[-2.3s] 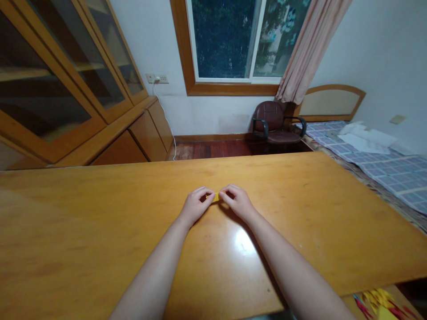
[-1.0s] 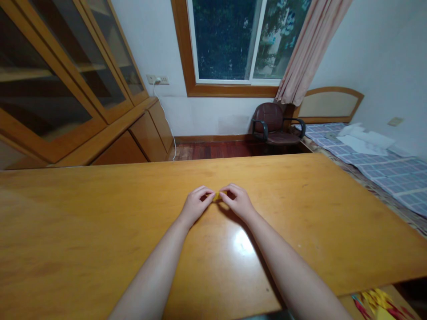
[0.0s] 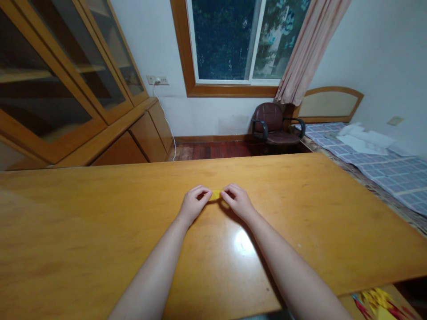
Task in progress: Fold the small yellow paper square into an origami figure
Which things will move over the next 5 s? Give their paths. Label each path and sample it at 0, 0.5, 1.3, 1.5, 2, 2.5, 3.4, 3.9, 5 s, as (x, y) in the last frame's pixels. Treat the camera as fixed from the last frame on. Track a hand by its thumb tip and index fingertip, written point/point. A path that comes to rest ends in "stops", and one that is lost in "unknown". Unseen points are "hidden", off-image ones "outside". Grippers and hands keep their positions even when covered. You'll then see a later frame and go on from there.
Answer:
left hand: (211, 193)/(211, 197) (208, 191)/(209, 187) (216, 195)/(214, 187) (216, 196)/(215, 188) (210, 192)/(214, 191) (209, 192)/(211, 192) (209, 193)/(208, 182) (200, 186)/(207, 187) (211, 193)/(210, 188)

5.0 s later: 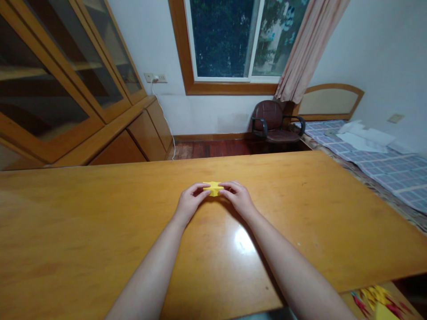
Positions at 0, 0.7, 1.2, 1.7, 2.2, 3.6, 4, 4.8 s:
left hand: (210, 192)/(209, 187) (211, 192)/(209, 189) (210, 191)/(210, 192) (211, 192)/(211, 192) (212, 193)/(213, 193) (214, 196)/(215, 195) (214, 196)/(215, 193) (213, 194)/(210, 188)
right hand: (221, 191)/(219, 187) (219, 192)/(218, 186) (219, 192)/(218, 191) (219, 193)/(217, 193) (218, 193)/(216, 194) (218, 194)/(217, 196) (218, 193)/(217, 195) (216, 194)/(216, 192)

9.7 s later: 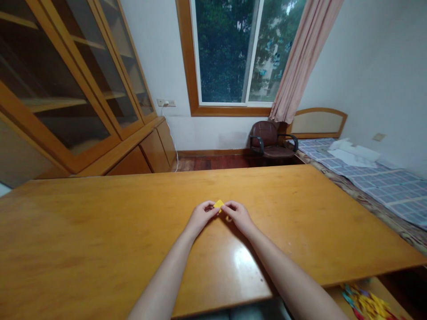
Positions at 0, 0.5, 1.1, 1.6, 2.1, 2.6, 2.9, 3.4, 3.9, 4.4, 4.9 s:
left hand: (220, 210)/(218, 209) (220, 213)/(216, 204) (222, 215)/(218, 222) (222, 214)/(221, 220) (221, 213)/(220, 220) (218, 211)/(218, 215) stops

